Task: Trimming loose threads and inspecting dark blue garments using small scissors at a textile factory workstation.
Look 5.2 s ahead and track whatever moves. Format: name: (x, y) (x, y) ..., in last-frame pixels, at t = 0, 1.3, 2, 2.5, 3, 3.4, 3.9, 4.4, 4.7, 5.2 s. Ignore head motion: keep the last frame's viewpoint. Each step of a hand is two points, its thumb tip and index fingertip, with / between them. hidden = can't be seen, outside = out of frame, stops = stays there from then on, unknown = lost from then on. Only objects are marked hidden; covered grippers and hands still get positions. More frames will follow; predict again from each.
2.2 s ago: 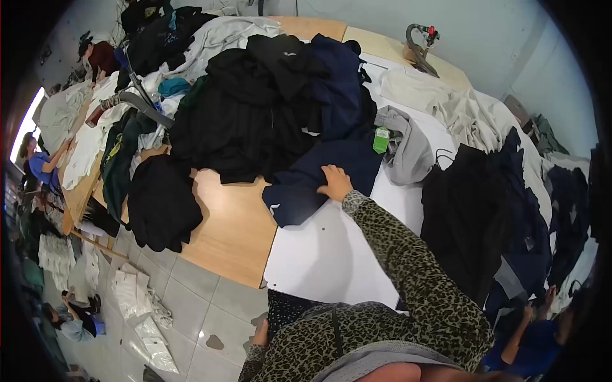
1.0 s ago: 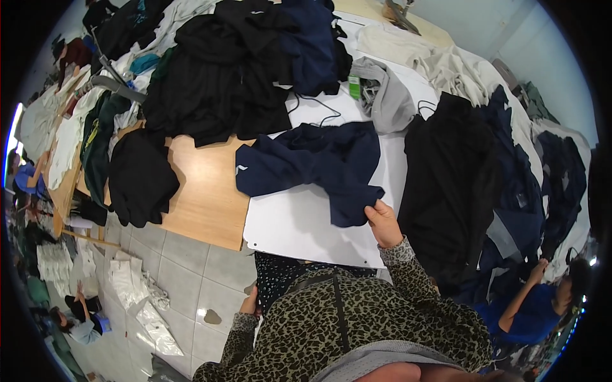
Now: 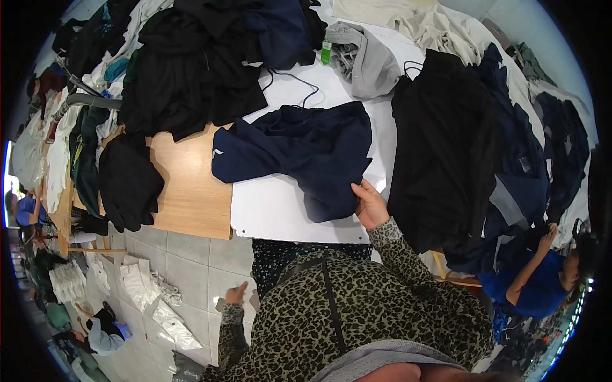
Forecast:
small thread snips with red handle: hidden (298, 231) (320, 218) (323, 226) (316, 214) (311, 205) (309, 203) (312, 209) (287, 207) (249, 204)
left hand: (247, 282)/(245, 294) (300, 214)/(306, 206) (319, 213)/(322, 202) (314, 219)/(323, 205) (327, 216)/(324, 196) (336, 213)/(325, 211) (333, 213)/(322, 210) (334, 209)/(327, 199) (311, 222)/(311, 217) (267, 203)/(266, 202)
right hand: (354, 184)/(347, 176) (357, 200)/(347, 176) (350, 217)/(343, 217) (365, 187)/(353, 189) (366, 189)/(353, 183) (354, 200)/(356, 177) (344, 207)/(353, 175) (335, 213)/(347, 178) (371, 176)/(350, 167) (389, 170)/(379, 164)

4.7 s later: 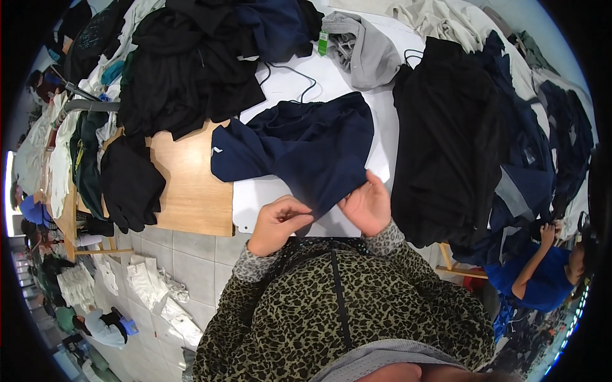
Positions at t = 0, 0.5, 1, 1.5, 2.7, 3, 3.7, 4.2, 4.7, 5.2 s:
navy blue drawstring shorts with white logo: (304, 145) (305, 151) (303, 145) (303, 151) (301, 155) (302, 154) (304, 155) (301, 157) (299, 154) (302, 149)
small thread snips with red handle: (284, 205) (246, 203) (265, 192) (284, 182) (263, 172) (260, 183) (254, 220) hidden hidden hidden
left hand: (309, 219)/(309, 213) (264, 201)/(263, 200) (330, 204)/(322, 181) (300, 184)/(305, 181) (276, 163)/(280, 171) (287, 189)/(280, 182) (259, 207)/(261, 206) (278, 198)/(278, 191) (305, 228)/(307, 222) (302, 227)/(308, 213)
right hand: (369, 169)/(348, 161) (388, 162)/(378, 156) (334, 198)/(330, 192) (354, 185)/(352, 173) (346, 214)/(334, 183) (353, 199)/(350, 185) (380, 198)/(382, 197) (353, 200)/(359, 187) (328, 209)/(322, 224) (353, 187)/(331, 190)

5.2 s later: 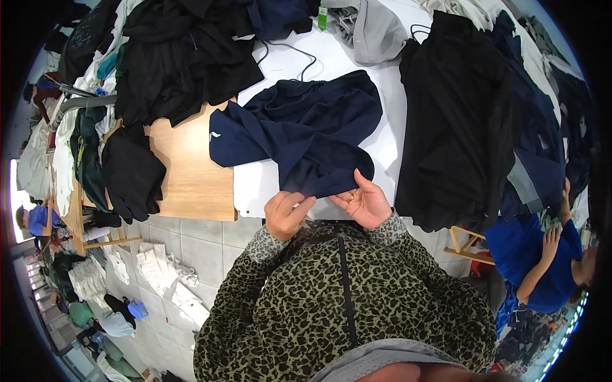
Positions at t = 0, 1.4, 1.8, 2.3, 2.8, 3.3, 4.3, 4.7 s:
small thread snips with red handle: hidden (298, 182) (307, 187) (297, 181) (304, 186) (304, 181) (313, 183) (310, 189)
left hand: (305, 211)/(311, 197) (323, 191)/(321, 184) (328, 193)/(325, 186) (325, 190)/(323, 183) (331, 195)/(329, 182) (329, 194)/(327, 177) (331, 182)/(327, 171) (331, 196)/(328, 177)
right hand: (359, 169)/(336, 171) (340, 191)/(344, 160) (337, 186)/(346, 158) (345, 183)/(347, 162) (343, 185)/(345, 164) (351, 176)/(353, 160) (352, 177)/(360, 157) (356, 175)/(368, 153)

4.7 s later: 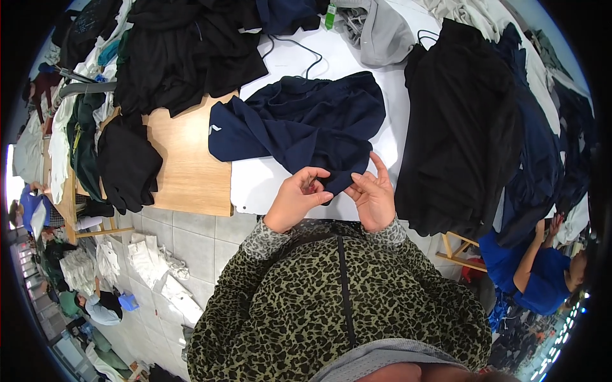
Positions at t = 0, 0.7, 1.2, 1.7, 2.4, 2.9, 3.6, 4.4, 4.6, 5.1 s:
small thread snips with red handle: (310, 187) hidden hidden hidden hidden hidden hidden (323, 177) (328, 182) (329, 184)
left hand: (331, 196)/(329, 176) (336, 189)/(331, 180) (334, 184)/(327, 176) (324, 187)/(325, 175) (332, 184)/(329, 175) (335, 178)/(333, 176) (336, 178)/(334, 174) (329, 189)/(322, 166) (333, 193)/(321, 171) (334, 196)/(325, 174)
right hand: (356, 176)/(369, 155) (349, 181)/(350, 162) (350, 179)/(352, 159) (349, 181)/(351, 157) (353, 174)/(352, 159) stops

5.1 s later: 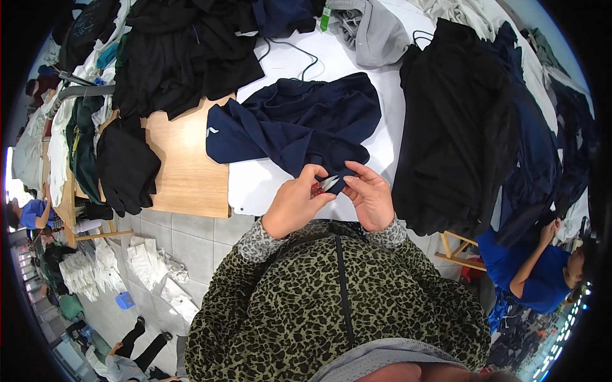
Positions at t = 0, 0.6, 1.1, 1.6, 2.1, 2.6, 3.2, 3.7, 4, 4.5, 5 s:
small thread snips with red handle: (325, 184) (325, 186) (323, 188) (321, 191) hidden hidden (322, 183) (308, 171) (319, 179) (320, 180) (317, 174)
left hand: (330, 196)/(320, 175) (331, 194)/(322, 174) (321, 187)/(315, 176) (325, 187)/(320, 170) (318, 195)/(320, 178) (317, 200)/(323, 188) (328, 180)/(327, 172) (322, 183)/(316, 163) (326, 193)/(313, 173) (327, 194)/(314, 174) (323, 184)/(310, 168)
right hand: (349, 177)/(345, 162) (349, 178)/(346, 163) (352, 177)/(352, 158) (350, 180)/(352, 173) (347, 180)/(324, 190) (347, 173)/(347, 158) (341, 181)/(354, 151) (340, 179)/(349, 155) (338, 179)/(353, 153) stops

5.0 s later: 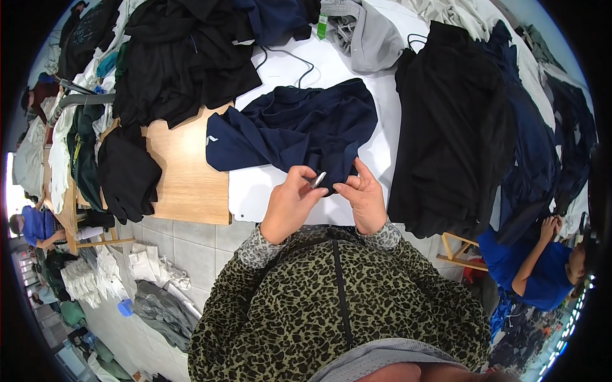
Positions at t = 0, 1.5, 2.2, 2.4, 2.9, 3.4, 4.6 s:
navy blue drawstring shorts with white logo: (300, 131) (297, 135) (296, 134) (300, 139) (307, 141) (304, 145) (320, 140)
small thread snips with red handle: (317, 180) (283, 165) hidden hidden hidden hidden (241, 162)
left hand: (323, 190)/(310, 175) (294, 162)/(299, 169) (261, 163)/(260, 162) (224, 159)/(214, 160) (277, 203)/(278, 198) (264, 190)/(255, 184) (261, 162)/(263, 156)
right hand: (337, 184)/(353, 158) (325, 179)/(321, 176) (379, 162)/(377, 159) (384, 165)/(386, 161) (315, 157)/(299, 169) (296, 164)/(292, 155) (320, 171)/(313, 173)

